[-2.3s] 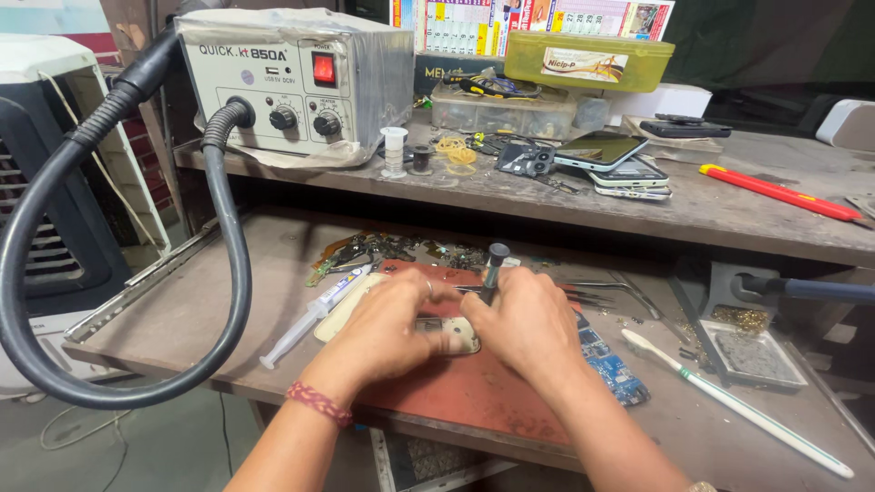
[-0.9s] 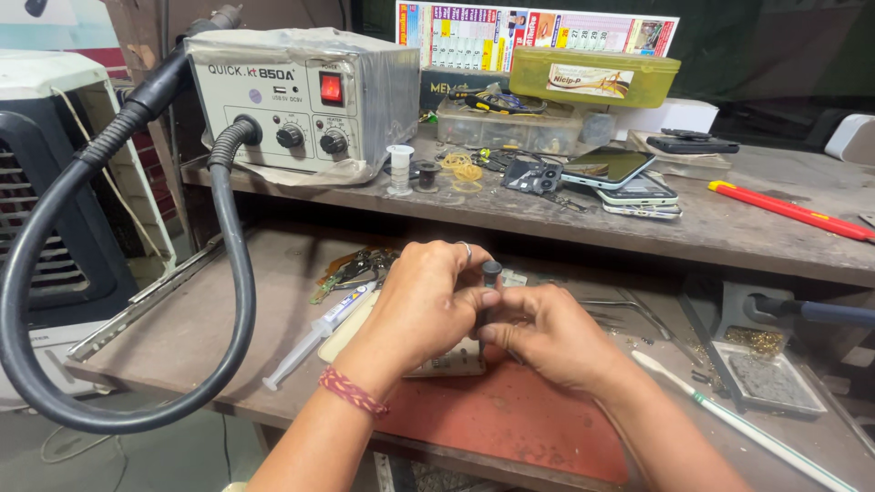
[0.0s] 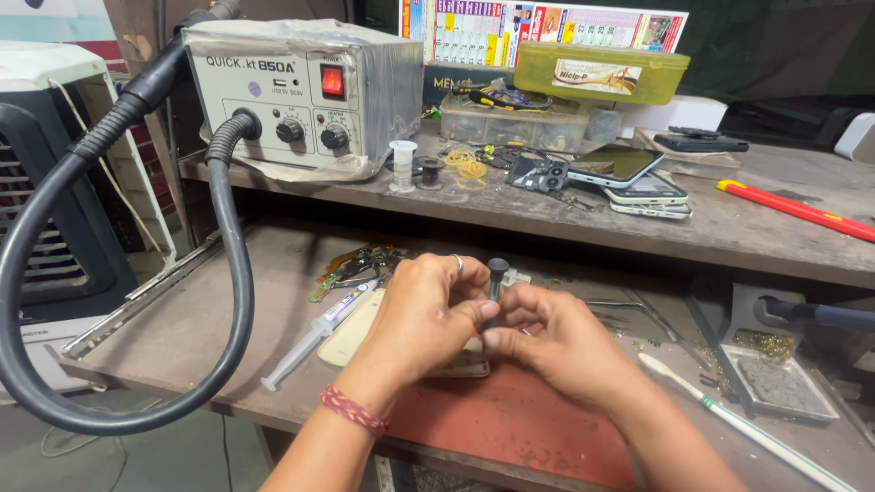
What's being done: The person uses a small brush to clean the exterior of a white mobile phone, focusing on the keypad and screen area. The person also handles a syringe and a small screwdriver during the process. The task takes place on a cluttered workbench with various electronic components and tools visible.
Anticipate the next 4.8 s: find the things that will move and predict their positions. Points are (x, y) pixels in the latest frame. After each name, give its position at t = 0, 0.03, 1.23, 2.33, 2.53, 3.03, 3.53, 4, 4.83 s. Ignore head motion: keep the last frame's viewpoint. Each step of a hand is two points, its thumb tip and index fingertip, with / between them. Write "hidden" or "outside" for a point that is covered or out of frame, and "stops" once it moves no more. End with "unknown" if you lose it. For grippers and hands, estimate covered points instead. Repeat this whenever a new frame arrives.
small black and blue screwdriver: (494, 292) (495, 292) (496, 298) (491, 297) (501, 298) (510, 310) (574, 304) (590, 303) (516, 354)
white mobile phone body: (451, 364) (451, 364) (451, 364) (451, 364) (441, 356) (446, 355) (446, 360) (456, 365) (436, 373)
left hand: (494, 305)/(485, 292) (493, 304)/(484, 291) (507, 314)/(502, 285) (470, 311)/(448, 250) (460, 379)/(461, 331) (459, 374)/(468, 328) (460, 385)/(465, 334) (435, 349)/(467, 339) (422, 333)/(444, 321)
right hand: (492, 338)/(486, 312) (495, 336)/(480, 306) (476, 339)/(489, 322) (475, 332)/(477, 325) (478, 324)/(482, 321) (475, 325)/(503, 326) (509, 297)/(569, 334) (530, 293)/(582, 333) (529, 382)/(551, 362)

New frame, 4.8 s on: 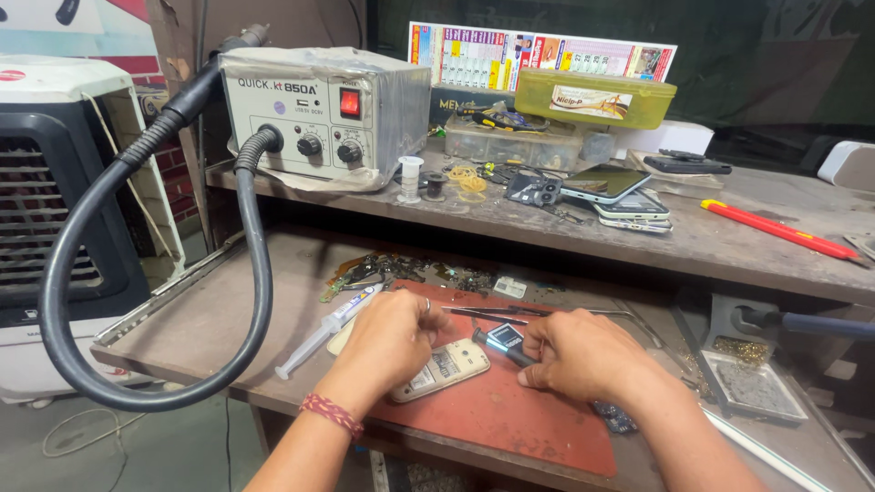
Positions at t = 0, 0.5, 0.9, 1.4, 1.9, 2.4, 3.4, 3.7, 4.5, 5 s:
small black and blue screwdriver: (513, 354) (522, 370) stops
plastic syringe with blue label: (328, 327) (328, 327) (328, 327) (328, 327) (374, 284) (408, 247) (500, 271) (613, 294) (793, 301) (842, 252)
white and green toothbrush: (738, 439) (738, 439) (738, 439) (738, 439) (738, 439) (738, 439) (738, 439) (738, 439) (713, 425) (625, 302)
left hand: (426, 334)/(447, 324) (458, 309)/(460, 304) (454, 259)/(473, 258) (404, 249)/(400, 244) (349, 297)/(376, 273) (401, 266)/(406, 220) (464, 250)/(469, 250) (520, 257)/(523, 258) (639, 386)/(649, 385) (572, 280)/(563, 269)
right hand: (525, 382)/(545, 364) (542, 335)/(553, 338) (577, 260)/(576, 263) (482, 270)/(493, 271) (436, 309)/(448, 305) (451, 299)/(456, 285) (512, 369)/(470, 259) (617, 374)/(559, 279) (733, 323)/(688, 282) (746, 271)/(698, 235)

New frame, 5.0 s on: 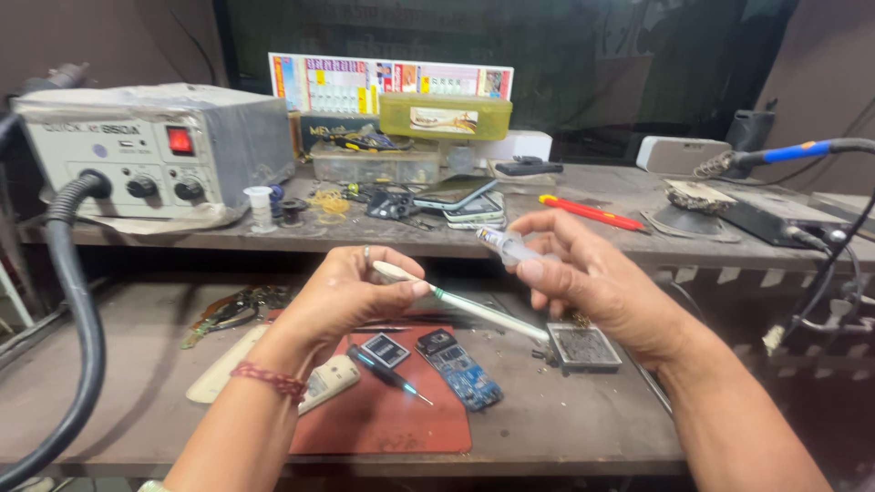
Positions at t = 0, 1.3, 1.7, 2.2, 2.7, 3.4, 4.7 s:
plastic syringe with blue label: (511, 249) (427, 289) (421, 296) (421, 293) (416, 299) (409, 299) (427, 219)
white and green toothbrush: (462, 302) (280, 314) (279, 315) (289, 313) (289, 314) (286, 318) (256, 264)
left hand: (422, 288)/(418, 280) (334, 305)/(337, 298) (337, 305)/(341, 296) (335, 306)/(340, 297) (333, 308)/(340, 299) (331, 309)/(335, 300) (312, 261)/(314, 250)
right hand: (527, 264)/(512, 236) (492, 311)/(439, 274) (484, 324)/(433, 281) (476, 330)/(433, 278) (478, 330)/(427, 283) (456, 336)/(413, 281) (456, 216)/(467, 220)

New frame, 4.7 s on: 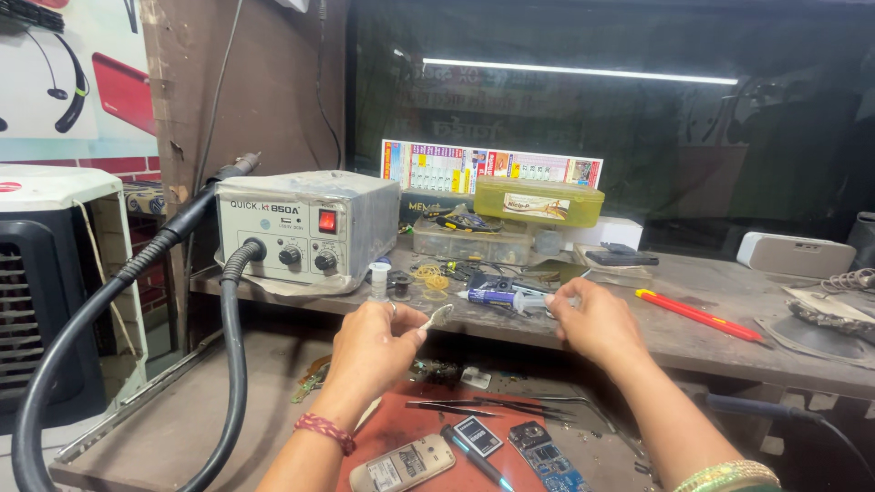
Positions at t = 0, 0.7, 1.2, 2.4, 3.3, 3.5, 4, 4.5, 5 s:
white mobile phone body: (402, 467) (402, 467) (402, 467) (409, 462) (405, 448) (403, 451) (401, 453) (399, 454) (401, 444)
white and green toothbrush: (407, 347) (429, 353) (430, 354) (481, 445) (497, 439) (496, 441) (490, 448) (494, 442) (499, 426)
left hand: (419, 334)/(420, 323) (433, 353)/(434, 346) (435, 355)/(438, 355) (404, 489)/(397, 441) (416, 476)/(410, 427) (416, 472)/(409, 431) (417, 477)/(412, 440) (416, 480)/(409, 442) (418, 454)/(417, 434)
right hand: (551, 302)/(560, 306) (557, 328)/(572, 299) (528, 323)/(539, 287) (474, 418)/(479, 428) (484, 451)/(487, 422) (487, 452)/(490, 429) (488, 456)/(482, 432) (485, 451)/(485, 428) (489, 428)/(488, 422)

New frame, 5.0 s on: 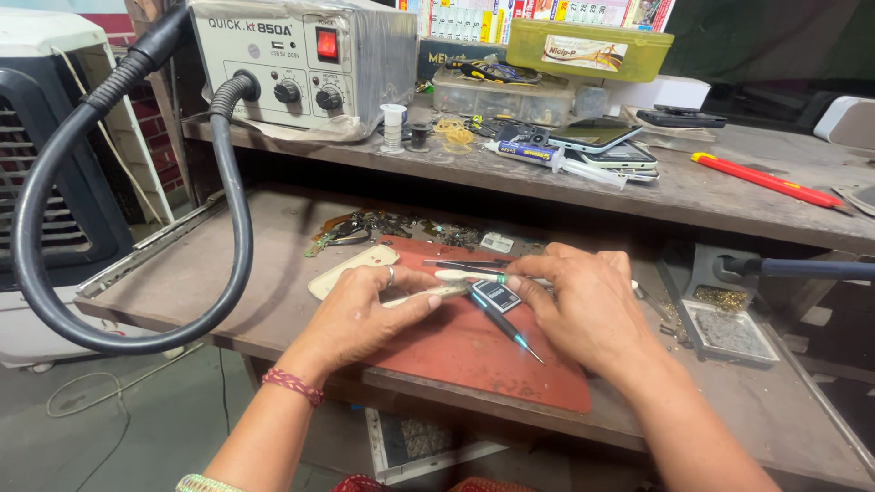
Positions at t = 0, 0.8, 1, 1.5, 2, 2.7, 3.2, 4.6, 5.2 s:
white and green toothbrush: (524, 280) (525, 284) (500, 288) (504, 288) (512, 284) (507, 282) (507, 281) (501, 276) (510, 282)
left hand: (435, 305)/(433, 290) (418, 313)/(424, 286) (419, 312)/(429, 286) (418, 310)/(426, 287) (419, 311)/(425, 288) (424, 316)/(427, 292) stops
right hand: (512, 282)/(511, 278) (507, 282)/(510, 281) (490, 292)/(491, 284) (475, 292)/(494, 290) (488, 288)/(502, 287) (483, 285)/(494, 278) (485, 291)/(497, 280) (475, 284)/(494, 271) (489, 289)/(495, 274)

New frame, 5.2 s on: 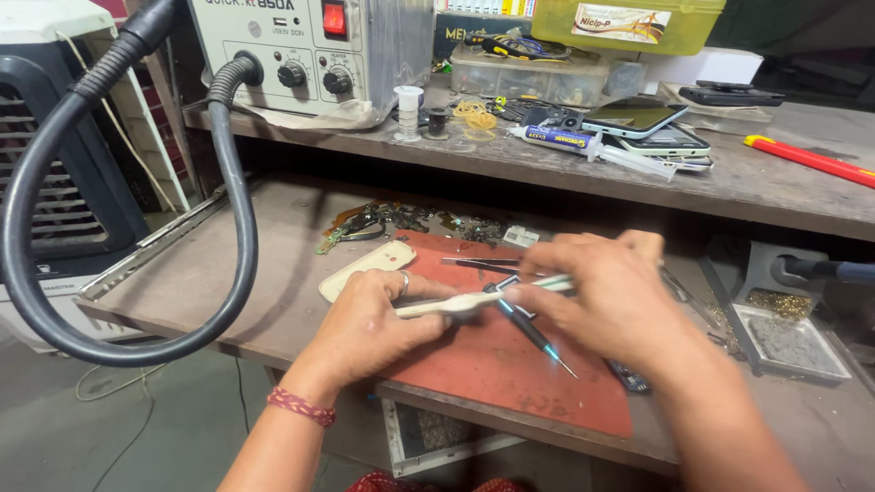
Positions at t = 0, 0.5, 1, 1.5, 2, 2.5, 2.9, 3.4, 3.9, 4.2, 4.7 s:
white mobile phone body: (431, 309) (435, 314) (435, 312) (435, 304) (431, 290) (426, 299) (428, 294) (427, 296) (430, 297) (432, 307) (437, 296)
white and green toothbrush: (537, 287) (506, 288) (504, 288) (535, 280) (565, 256) (513, 274) (536, 280) (538, 283) (538, 285) (496, 290) (506, 281)
right hand: (515, 295)/(521, 278) (487, 302)/(494, 280) (475, 301)/(493, 278) (505, 293)/(523, 271) (527, 262)/(552, 252) (474, 281)/(498, 274) (494, 281)/(515, 279) (500, 282)/(520, 288) (505, 284)/(521, 287) (458, 296)/(482, 288) (471, 287)/(489, 278)

